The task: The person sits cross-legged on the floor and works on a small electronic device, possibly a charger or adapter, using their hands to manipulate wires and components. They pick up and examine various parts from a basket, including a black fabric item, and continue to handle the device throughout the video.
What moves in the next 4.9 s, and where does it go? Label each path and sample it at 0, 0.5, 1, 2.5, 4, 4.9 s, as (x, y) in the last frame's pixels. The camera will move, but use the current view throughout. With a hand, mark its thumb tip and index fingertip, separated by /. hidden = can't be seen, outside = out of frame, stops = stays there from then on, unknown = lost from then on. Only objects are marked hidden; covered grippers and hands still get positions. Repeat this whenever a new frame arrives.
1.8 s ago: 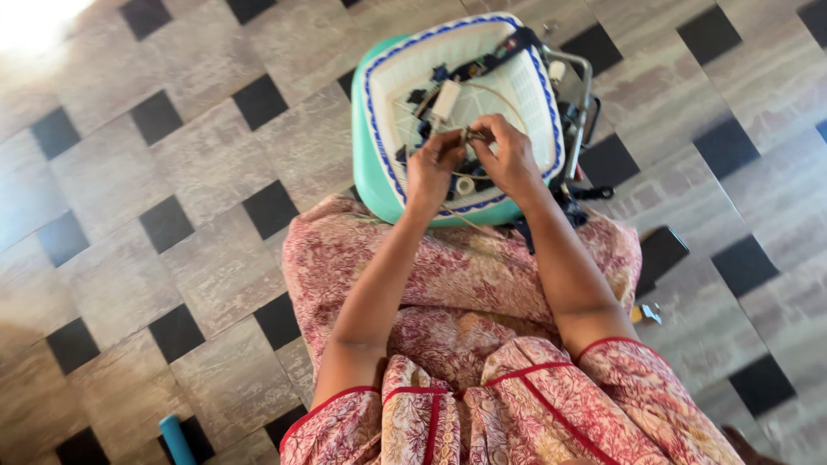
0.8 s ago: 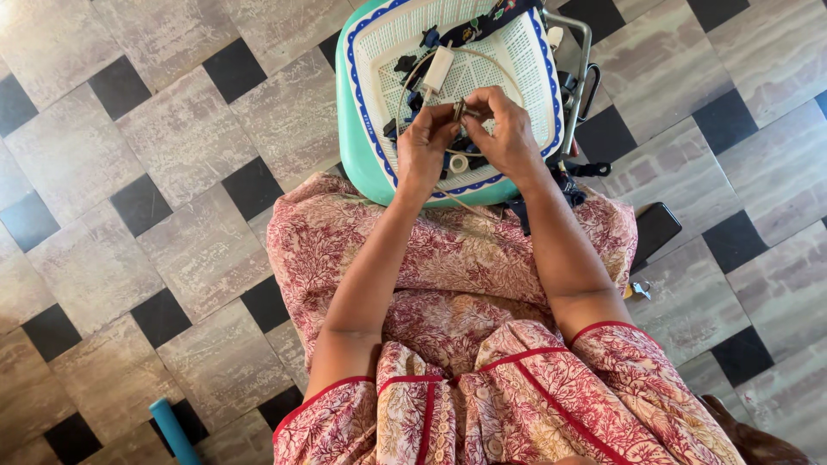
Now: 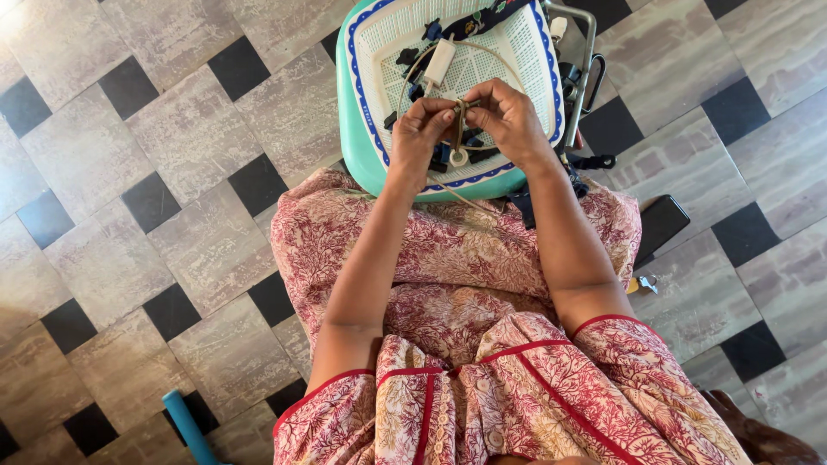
small metal keys on a ring: (460, 119) (461, 126) (457, 134) (456, 129) (438, 112) (466, 124)
left hand: (450, 111)/(455, 104) (453, 119)/(457, 105) (448, 124)/(453, 116) (444, 116)/(449, 110) (436, 107)/(436, 102) (470, 141)/(469, 109)
right hand: (466, 111)/(468, 101) (465, 114)/(471, 105) (467, 122)/(463, 115) (469, 124)/(468, 97) (474, 107)/(471, 104) (470, 126)/(473, 125)

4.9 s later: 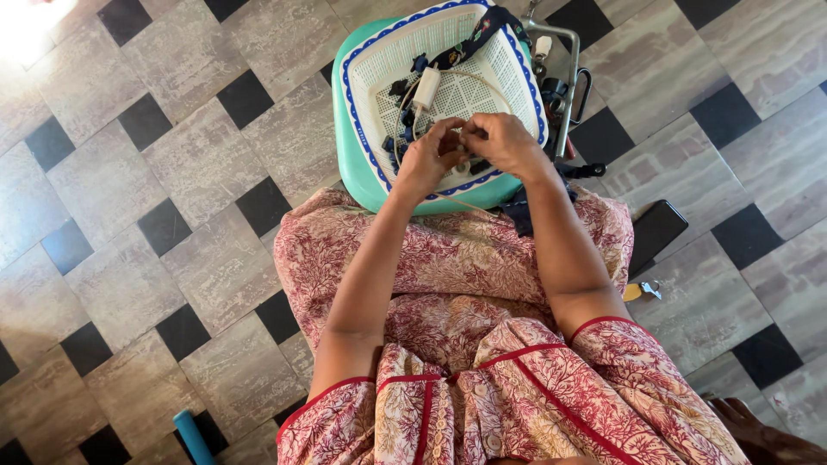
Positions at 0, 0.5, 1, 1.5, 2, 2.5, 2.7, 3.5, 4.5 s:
small metal keys on a ring: (460, 137) (448, 126) (449, 120) (448, 120) (446, 122) (454, 135) (455, 135) (438, 130) (442, 132)
left hand: (465, 152)/(462, 122) (445, 133)/(449, 122) (448, 131)/(449, 113) (447, 133)/(442, 111) (450, 134)/(447, 105) (442, 128)/(448, 119) (441, 130)/(445, 120) (427, 124)/(434, 117) (434, 127)/(442, 116)
right hand: (464, 138)/(468, 138) (458, 128)/(461, 112) (463, 123)/(463, 109) (458, 125)/(461, 111) (460, 127)/(460, 114) (463, 126)/(460, 117) (464, 123)/(460, 115) (462, 120)/(455, 116) (452, 133)/(452, 118)

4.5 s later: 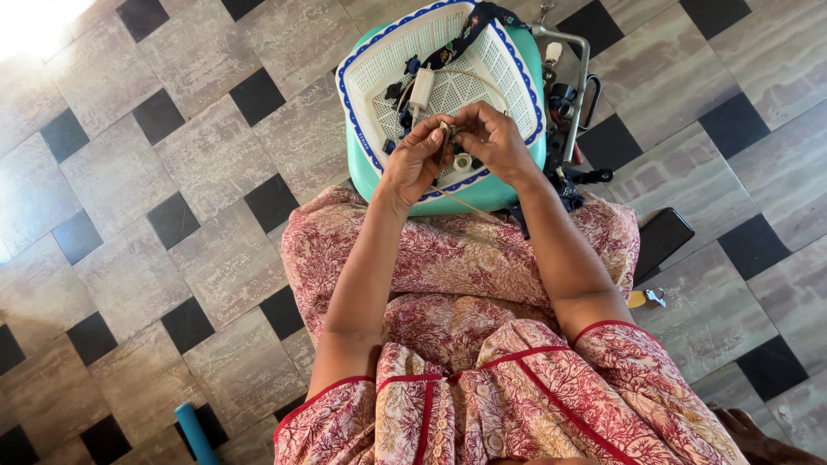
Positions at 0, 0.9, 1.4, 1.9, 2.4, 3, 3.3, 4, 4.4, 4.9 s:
right hand: (455, 136)/(455, 121) (458, 138)/(453, 127) (454, 138)/(454, 129) (455, 141)/(454, 123) (450, 134)/(456, 130) (455, 144)/(454, 123) (463, 143)/(450, 124) (469, 133)/(452, 120) (472, 133)/(454, 118) (478, 129)/(456, 117)

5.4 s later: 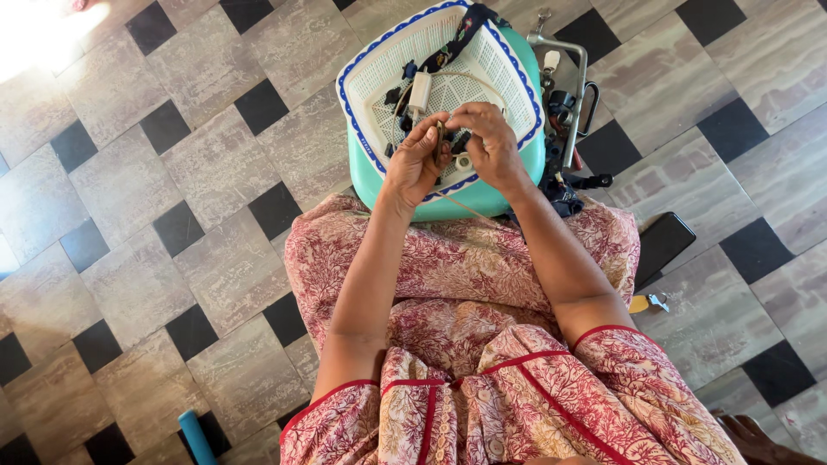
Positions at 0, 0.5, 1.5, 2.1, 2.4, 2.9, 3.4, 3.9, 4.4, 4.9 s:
right hand: (476, 138)/(453, 125) (471, 138)/(451, 122) (455, 141)/(457, 125) (464, 139)/(451, 125) (470, 135)/(455, 123) (472, 136)/(455, 118) (459, 141)/(455, 117) (459, 131)/(461, 121) (456, 134)/(459, 121) (457, 139)/(457, 122)

